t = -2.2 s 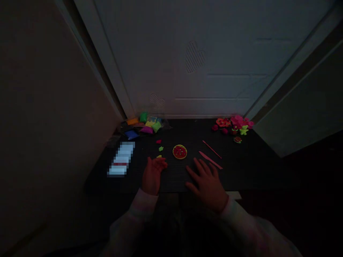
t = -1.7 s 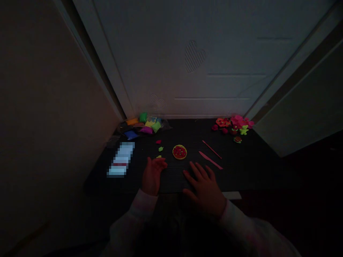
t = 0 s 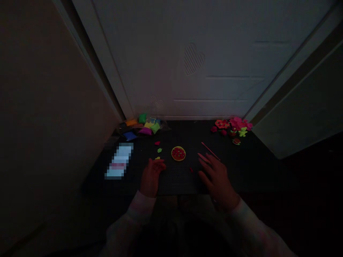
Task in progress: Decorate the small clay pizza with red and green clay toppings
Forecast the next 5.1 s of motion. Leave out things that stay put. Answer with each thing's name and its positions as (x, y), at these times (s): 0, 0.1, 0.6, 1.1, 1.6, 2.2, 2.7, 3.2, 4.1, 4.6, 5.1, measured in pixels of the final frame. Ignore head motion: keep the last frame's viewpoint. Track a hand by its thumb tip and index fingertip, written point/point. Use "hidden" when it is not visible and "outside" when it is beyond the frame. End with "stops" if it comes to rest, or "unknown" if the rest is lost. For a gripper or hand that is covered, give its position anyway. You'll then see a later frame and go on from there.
pink plastic clay knife: (204, 158) (204, 158) (204, 165) (204, 166) (197, 159) (200, 165) (200, 165) (200, 165) (204, 163) (197, 171) (191, 176)
small dark red clay piece: (191, 170) (191, 170) (192, 170) hidden hidden hidden hidden hidden (188, 179) (186, 177) hidden
left hand: (152, 158)/(164, 161) (161, 161)/(168, 162) (193, 169)/(194, 170) (190, 169)/(190, 169) (187, 174)/(188, 172) (165, 163)/(168, 159) (164, 163)/(167, 160) (164, 163)/(168, 160) (189, 180)/(188, 178) (185, 177)/(186, 176) (179, 178)/(187, 175)
right hand: (200, 172)/(197, 161) (207, 166)/(204, 159) (209, 164)/(210, 165) (208, 166)/(209, 167) (196, 160)/(199, 165) (175, 170)/(178, 169) (173, 166)/(177, 167) (173, 171)/(178, 173) (209, 167)/(208, 170) (201, 169)/(203, 175) (195, 174)/(198, 179)

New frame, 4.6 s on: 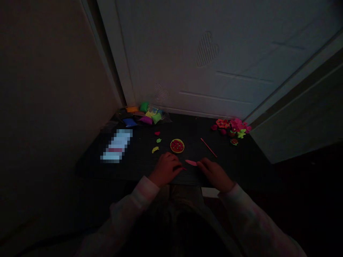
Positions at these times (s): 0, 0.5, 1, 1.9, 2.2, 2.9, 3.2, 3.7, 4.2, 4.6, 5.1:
pink plastic clay knife: (195, 163) (188, 168) (186, 168) (193, 165) (192, 167) (188, 169) (188, 169) (189, 169) (189, 169) (189, 170) (197, 165)
left hand: (181, 169)/(183, 167) (176, 168)/(183, 167) (177, 171)/(185, 169) (174, 158)/(176, 159) (175, 161)/(178, 161) (176, 170)/(185, 169) (177, 170)/(185, 169) (179, 172)/(186, 170) (179, 173)/(185, 171) (176, 171)/(184, 165) (176, 166)/(181, 161)
right hand: (198, 163)/(199, 168) (191, 167)/(194, 172) (190, 168)/(193, 173) (197, 166)/(196, 171) (195, 168)/(196, 174) (190, 170)/(193, 175) (188, 170)/(194, 175) (189, 170)/(195, 176) (189, 171)/(195, 176) (188, 171)/(195, 176) (199, 164)/(201, 175)

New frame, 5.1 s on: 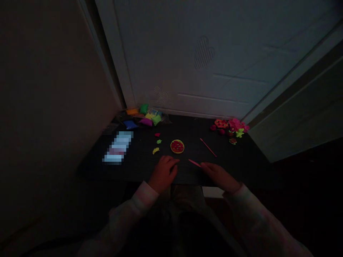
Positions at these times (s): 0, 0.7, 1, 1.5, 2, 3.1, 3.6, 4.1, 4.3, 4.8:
pink plastic clay knife: (197, 164) (199, 174) (201, 178) (200, 176) (206, 189) (206, 195) (207, 199) (205, 186) (201, 179) (200, 173)
small dark red clay piece: hidden (192, 168) (195, 172) (192, 169) (199, 182) (198, 188) (198, 193) (195, 179) (192, 172) (192, 167)
left hand: (176, 166)/(181, 162) (195, 170)/(195, 172) (194, 171)/(197, 174) (197, 174)/(201, 180) (202, 195)/(205, 178) unknown
right hand: (199, 164)/(201, 175) (204, 177)/(204, 192) (206, 181)/(206, 197) (204, 182)/(203, 199) (208, 189)/(207, 214) (210, 194)/(210, 224) (209, 197)/(210, 228) (205, 188)/(207, 212) (202, 185)/(200, 201) (199, 182)/(198, 197)

